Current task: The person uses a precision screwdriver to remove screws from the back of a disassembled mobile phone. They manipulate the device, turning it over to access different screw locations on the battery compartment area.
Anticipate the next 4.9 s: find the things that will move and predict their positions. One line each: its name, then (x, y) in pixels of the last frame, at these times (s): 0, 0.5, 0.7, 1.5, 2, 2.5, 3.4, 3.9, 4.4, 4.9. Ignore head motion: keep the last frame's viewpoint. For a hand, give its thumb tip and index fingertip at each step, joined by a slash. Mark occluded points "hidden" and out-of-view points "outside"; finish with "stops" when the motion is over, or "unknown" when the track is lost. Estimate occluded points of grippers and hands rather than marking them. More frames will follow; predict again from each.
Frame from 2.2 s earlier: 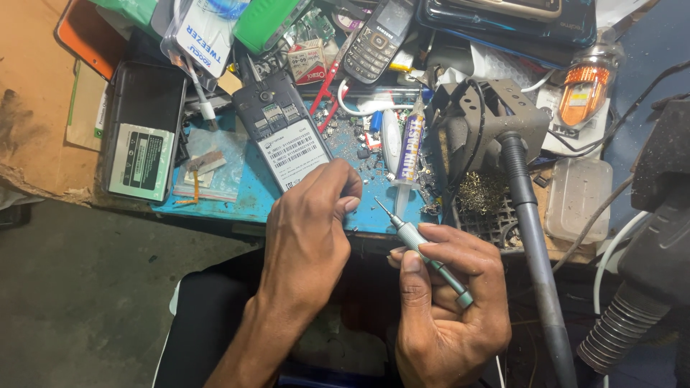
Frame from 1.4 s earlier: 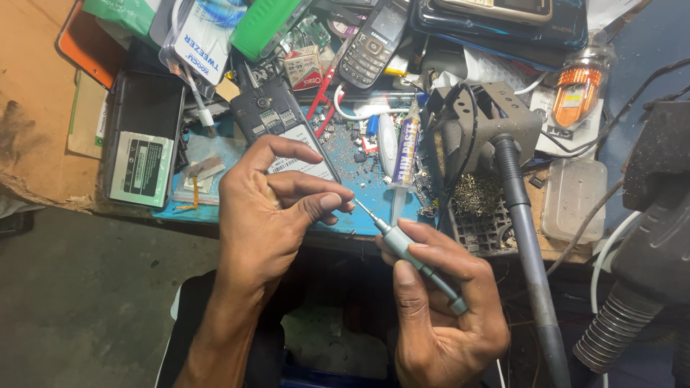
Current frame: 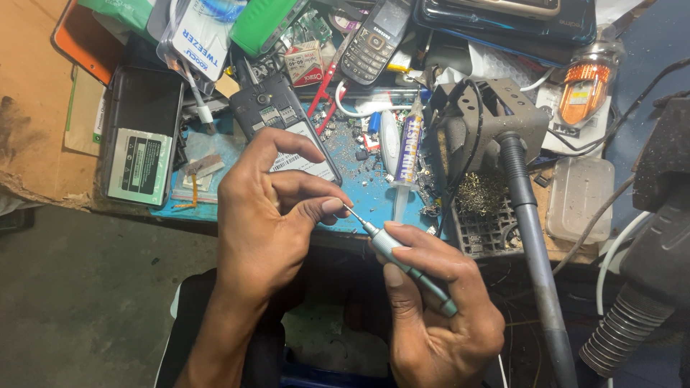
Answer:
silver precision screwdriver: (400, 259) (410, 249) (415, 248) (413, 248) (414, 247) (413, 247) (390, 215) (384, 208) (385, 208) (385, 218)
black smartphone with open back and white label: (279, 127) (279, 127) (279, 127) (282, 139) (282, 151) (289, 157) (300, 157) (304, 157) (310, 159) (315, 170)
left hand: (340, 196)/(318, 159) (336, 184)/(316, 133) (241, 143)/(218, 122) (279, 158)/(229, 111) (266, 151)/(256, 106) (268, 153)/(278, 120) (304, 173)/(280, 108) (307, 173)/(282, 107) (309, 175)/(293, 109) (313, 187)/(305, 116)
right hand: (392, 263)/(400, 250) (406, 257)/(419, 242) (411, 254)/(421, 241) (409, 255)/(420, 241) (412, 255)/(423, 240) (410, 254)/(421, 242) (381, 221)/(389, 209) (375, 216)/(380, 200) (375, 211)/(383, 198) (368, 207)/(382, 205)

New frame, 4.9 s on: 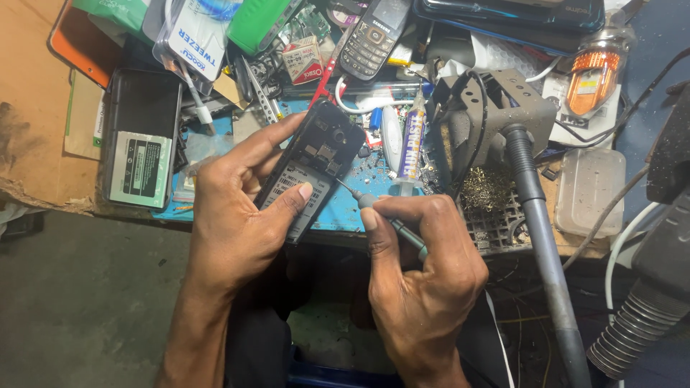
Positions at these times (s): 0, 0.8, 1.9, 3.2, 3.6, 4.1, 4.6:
silver precision screwdriver: (386, 218) (378, 219) (366, 223) stops
right hand: (368, 207)/(382, 204) (360, 214)/(372, 206) (345, 223)/(357, 213) (349, 224)/(365, 207) (353, 221)/(364, 209) (349, 222)/(362, 206) (346, 214)/(361, 207)

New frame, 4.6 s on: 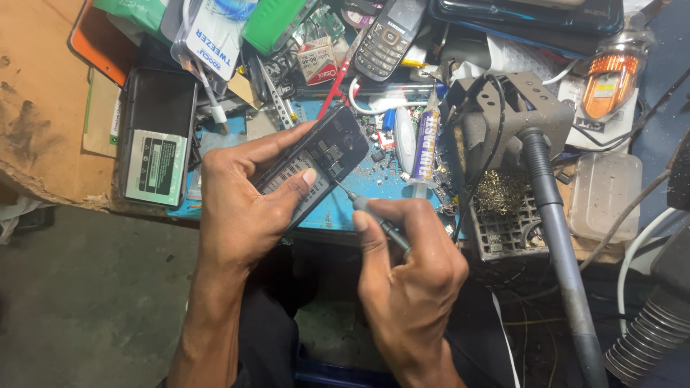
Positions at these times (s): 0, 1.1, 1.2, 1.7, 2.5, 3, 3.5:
right hand: (358, 213)/(373, 206) (361, 220)/(375, 204) (369, 226)/(373, 208) (366, 224)/(370, 208) (354, 217)/(377, 204) (362, 222)/(364, 203) (353, 209)/(366, 200)

